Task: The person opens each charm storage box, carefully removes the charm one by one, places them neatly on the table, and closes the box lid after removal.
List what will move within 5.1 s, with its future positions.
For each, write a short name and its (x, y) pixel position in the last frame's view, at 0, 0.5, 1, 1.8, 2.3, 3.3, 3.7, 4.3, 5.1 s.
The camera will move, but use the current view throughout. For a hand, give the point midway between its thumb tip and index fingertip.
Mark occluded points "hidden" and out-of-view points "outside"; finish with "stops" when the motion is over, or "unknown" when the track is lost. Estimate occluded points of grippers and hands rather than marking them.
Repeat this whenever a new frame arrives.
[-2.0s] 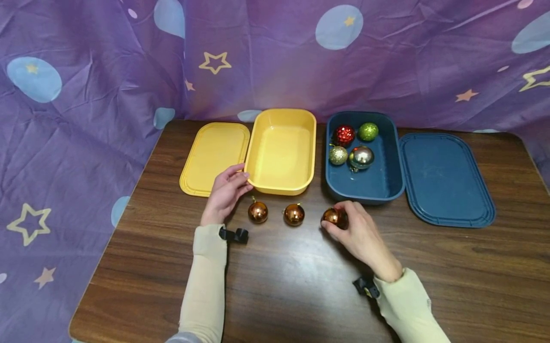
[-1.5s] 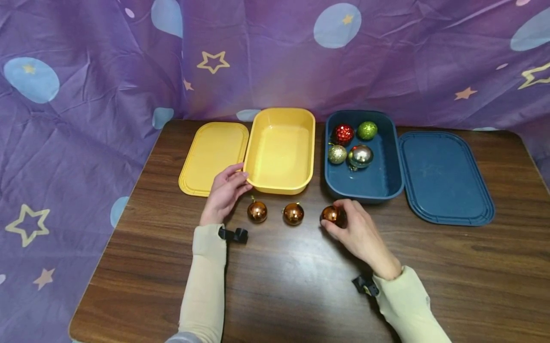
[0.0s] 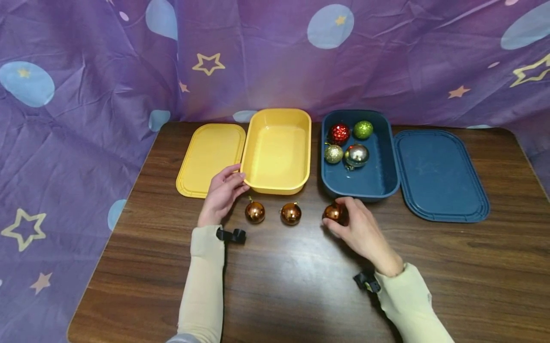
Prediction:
gold glitter ball ornament: (333, 154) (333, 154) (333, 154) (333, 154) (333, 154) (333, 154) (335, 157) (337, 161) (338, 165)
left hand: (253, 171) (253, 170) (254, 171) (241, 170) (273, 145) (348, 156) (344, 160) (345, 160) (346, 164)
right hand: (338, 210) (346, 210) (403, 179) stops

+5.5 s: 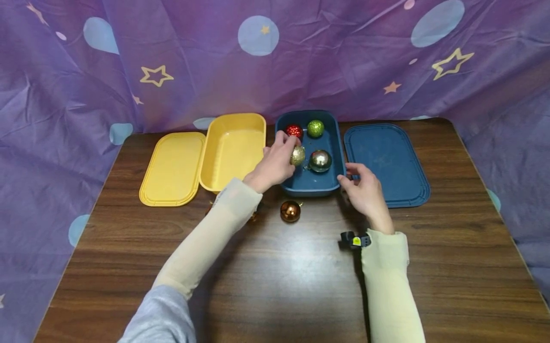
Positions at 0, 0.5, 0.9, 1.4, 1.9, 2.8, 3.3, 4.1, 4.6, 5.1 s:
gold glitter ball ornament: (297, 154) (296, 149) (294, 152) (298, 164) (296, 179) (312, 203) (320, 212) (325, 219) (328, 218) (330, 214)
left hand: (303, 156) (304, 151) (304, 155) (307, 166) (305, 181) (320, 206) (329, 212) (334, 218) (336, 217) (337, 213)

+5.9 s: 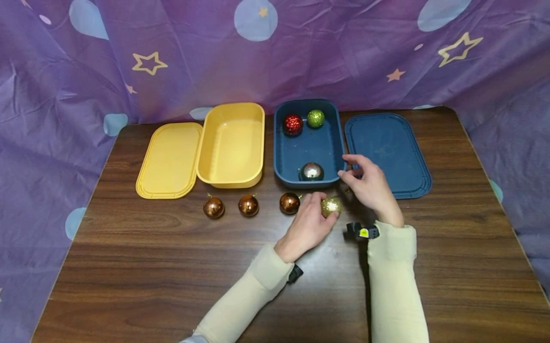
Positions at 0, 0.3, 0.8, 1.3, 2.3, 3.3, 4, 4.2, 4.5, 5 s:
left hand: (337, 203) (336, 204) (335, 204) (330, 203) (275, 170) (218, 170) (264, 167) (278, 169) (285, 172) (286, 172)
right hand: (348, 163) (348, 164) (348, 163) (348, 164) (347, 164) (348, 164) (331, 159) (324, 162) (317, 165) (316, 166)

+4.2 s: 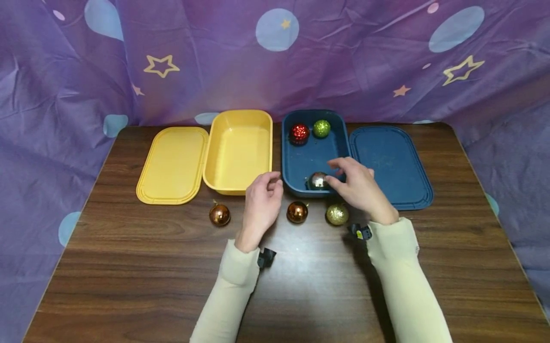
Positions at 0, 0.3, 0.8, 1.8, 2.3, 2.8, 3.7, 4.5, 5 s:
shiny silver ball ornament: (319, 181) (319, 181) (320, 179) (324, 174) (327, 173) (330, 172) (337, 172) (356, 178) (373, 191)
right hand: (333, 171) (326, 174) (324, 174) (328, 170) (331, 169) (334, 168) (343, 170) (361, 176) (377, 188)

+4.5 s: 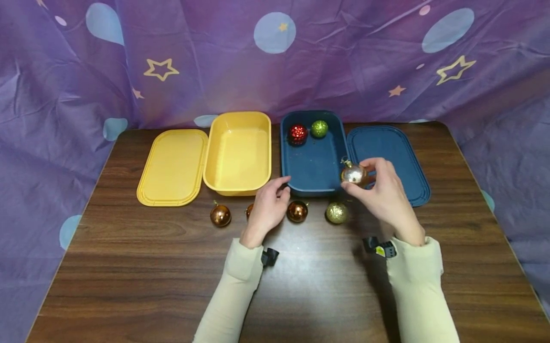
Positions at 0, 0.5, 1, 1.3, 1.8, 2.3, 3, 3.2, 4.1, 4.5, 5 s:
shiny silver ball ornament: (354, 176) (371, 189) (376, 196) (375, 202) (375, 209) (378, 212) (376, 214) stops
right hand: (359, 174) (375, 185) (381, 194) (379, 200) (377, 206) (380, 209) (375, 211) (373, 210) (374, 206) stops

